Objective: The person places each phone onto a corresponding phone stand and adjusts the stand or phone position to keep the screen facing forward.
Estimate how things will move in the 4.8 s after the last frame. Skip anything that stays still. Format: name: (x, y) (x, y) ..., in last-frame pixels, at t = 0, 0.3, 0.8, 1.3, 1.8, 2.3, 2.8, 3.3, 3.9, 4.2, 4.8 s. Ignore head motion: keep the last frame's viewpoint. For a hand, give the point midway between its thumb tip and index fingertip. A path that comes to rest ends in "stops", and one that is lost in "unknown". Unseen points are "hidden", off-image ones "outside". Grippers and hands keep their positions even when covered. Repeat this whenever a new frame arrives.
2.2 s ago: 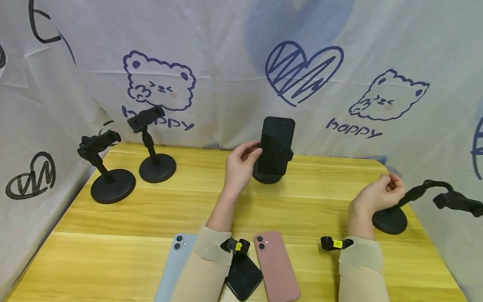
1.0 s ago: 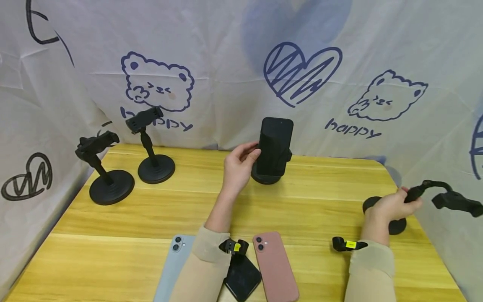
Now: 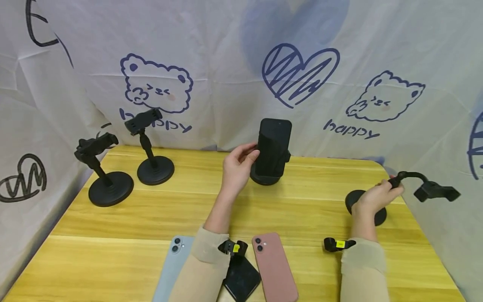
black phone stand with round base: (393, 185) (373, 176) (341, 171) (319, 175) stops
right hand: (382, 176) (364, 169) (336, 160) (317, 161) (311, 163) (320, 164) (354, 155) (336, 166) stops

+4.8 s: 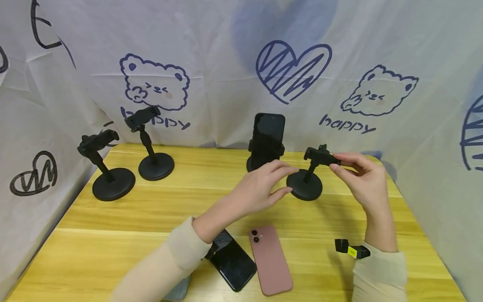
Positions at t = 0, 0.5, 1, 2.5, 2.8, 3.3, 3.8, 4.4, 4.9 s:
black phone stand with round base: (311, 170) (310, 170) (311, 171) (310, 172) (309, 172) (308, 173) (305, 171) (301, 165) (301, 165)
black smartphone: (230, 261) (230, 261) (229, 263) (233, 240) (235, 217) (242, 182) (250, 165) (247, 166) (256, 173)
left hand: (290, 179) (257, 215) (230, 243) (230, 228) (232, 209) (240, 178) (251, 162) (250, 163) (258, 167)
right hand: (327, 160) (327, 160) (327, 161) (327, 161) (327, 161) (327, 161) (327, 162) (315, 156) (283, 165)

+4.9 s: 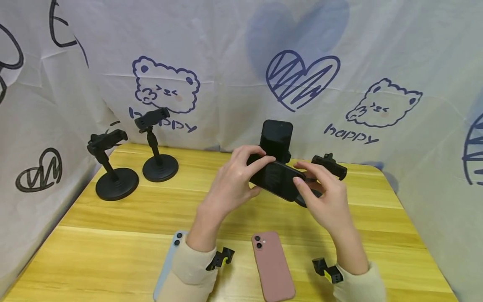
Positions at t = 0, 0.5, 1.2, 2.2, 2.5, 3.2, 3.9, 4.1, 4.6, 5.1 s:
black smartphone: (276, 178) (280, 180) (279, 172) (277, 164) (273, 169) (274, 188) (280, 177) (287, 172) (292, 168) (293, 168)
left hand: (265, 172) (268, 175) (258, 152) (250, 155) (250, 158) (263, 173) (266, 170) (268, 175) (269, 175) (273, 172)
right hand: (291, 171) (286, 175) (294, 171) (295, 168) (284, 174) (277, 185) (282, 178) (288, 173) (291, 171) (292, 172)

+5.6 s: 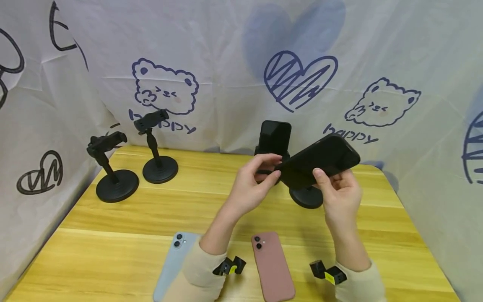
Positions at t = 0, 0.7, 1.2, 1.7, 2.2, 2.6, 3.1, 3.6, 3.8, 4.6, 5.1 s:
black phone stand with round base: (309, 193) (309, 193) (314, 176) (314, 177) (313, 177) stops
black smartphone: (317, 162) (367, 152) (363, 151) (357, 151) (356, 151) (356, 151) (356, 151) (355, 151) (355, 152) (348, 152) (346, 149)
left hand: (277, 166) (303, 161) (312, 157) (311, 157) (311, 157) (310, 160) (309, 159) (306, 158) stops
right hand: (311, 165) (359, 153) (356, 152) (350, 152) (344, 154) (343, 156) (343, 154) (344, 155) (343, 156) (338, 157) (353, 144)

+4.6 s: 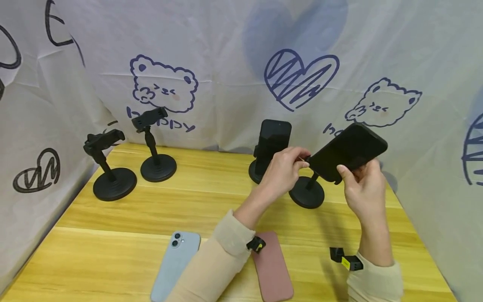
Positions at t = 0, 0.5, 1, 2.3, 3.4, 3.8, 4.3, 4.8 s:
black smartphone: (348, 153) (347, 149) (346, 150) (339, 154) (336, 154) stops
right hand: (338, 158) (354, 145) (351, 145) (343, 147) (342, 148) (340, 149) (337, 149) (348, 143)

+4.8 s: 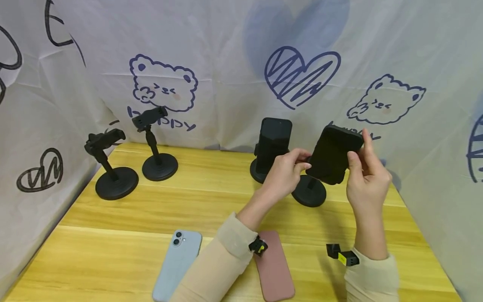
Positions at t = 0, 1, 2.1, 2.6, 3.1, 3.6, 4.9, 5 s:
black smartphone: (334, 155) (331, 160) (328, 165) stops
left hand: (305, 160) (305, 160) (304, 159) (294, 153) (220, 128) (144, 126) (153, 133) (154, 133)
right hand: (349, 142) (344, 148) (338, 152) stops

